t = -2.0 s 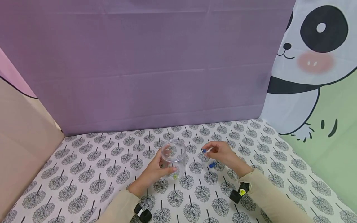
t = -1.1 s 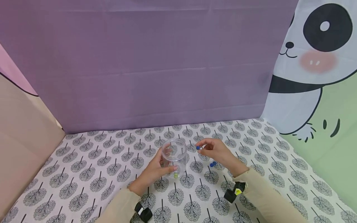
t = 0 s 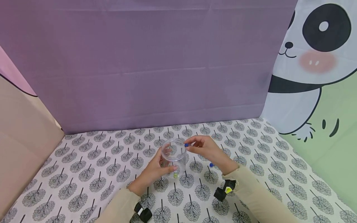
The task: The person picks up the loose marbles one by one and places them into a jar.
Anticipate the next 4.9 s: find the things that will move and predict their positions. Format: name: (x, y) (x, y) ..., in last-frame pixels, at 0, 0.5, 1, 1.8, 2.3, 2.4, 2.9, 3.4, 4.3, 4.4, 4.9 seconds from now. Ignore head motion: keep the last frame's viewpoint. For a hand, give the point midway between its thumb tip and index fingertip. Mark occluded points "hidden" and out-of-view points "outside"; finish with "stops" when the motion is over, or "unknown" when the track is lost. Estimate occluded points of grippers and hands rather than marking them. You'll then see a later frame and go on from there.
blue marble: (186, 145) (182, 146) (181, 156) (180, 173) stops
right hand: (180, 146) (176, 146) (176, 147) (187, 150) (197, 151) (199, 151) (205, 155) (207, 156) (209, 160) stops

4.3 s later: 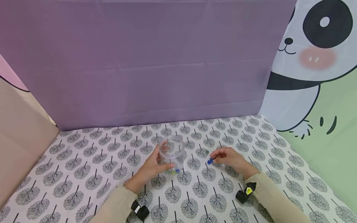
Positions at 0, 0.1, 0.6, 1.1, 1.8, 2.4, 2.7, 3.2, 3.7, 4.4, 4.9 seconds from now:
blue glass marble: (211, 160) (211, 160) (212, 160) (212, 160) (212, 159) (211, 158) (211, 158) (210, 157) (209, 154) (208, 154) (206, 152)
right hand: (206, 158) (207, 158) (206, 159) (206, 160) (206, 159) (204, 158) (204, 157) (204, 156) (202, 154) (201, 154) (199, 153)

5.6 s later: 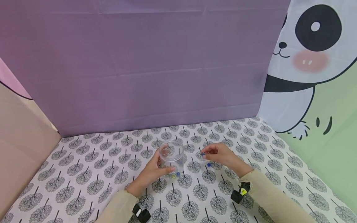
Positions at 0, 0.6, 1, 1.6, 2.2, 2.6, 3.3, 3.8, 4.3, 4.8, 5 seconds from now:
blue glass marble: (202, 154) (200, 152) (197, 151) (194, 149) (189, 146) (187, 145) (182, 144) (181, 145) (180, 146) hidden hidden
right hand: (197, 154) (194, 152) (191, 151) (188, 149) (183, 147) (181, 145) (177, 145) (174, 146) (175, 146) (176, 146) (179, 145)

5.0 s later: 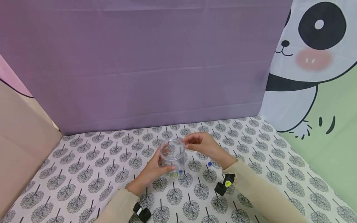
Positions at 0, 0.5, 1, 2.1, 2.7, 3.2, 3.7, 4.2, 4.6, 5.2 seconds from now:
right hand: (179, 144) (187, 146) (194, 150) (201, 153) stops

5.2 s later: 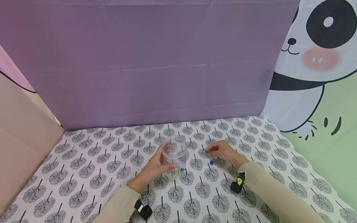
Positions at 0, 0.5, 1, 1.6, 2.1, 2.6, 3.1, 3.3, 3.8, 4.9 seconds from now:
green glass marble: (208, 152) (206, 151) (203, 150) (199, 148) (197, 147) (194, 145) (192, 143) (190, 143) (187, 144) (182, 146)
right hand: (201, 153) (199, 152) (197, 150) (192, 148) (190, 148) (188, 146) (186, 144) (184, 143) (181, 144) (177, 145)

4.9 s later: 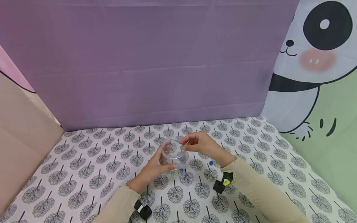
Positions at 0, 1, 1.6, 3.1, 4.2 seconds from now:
right hand: (177, 145) (190, 149) (198, 152) (204, 161) (203, 163)

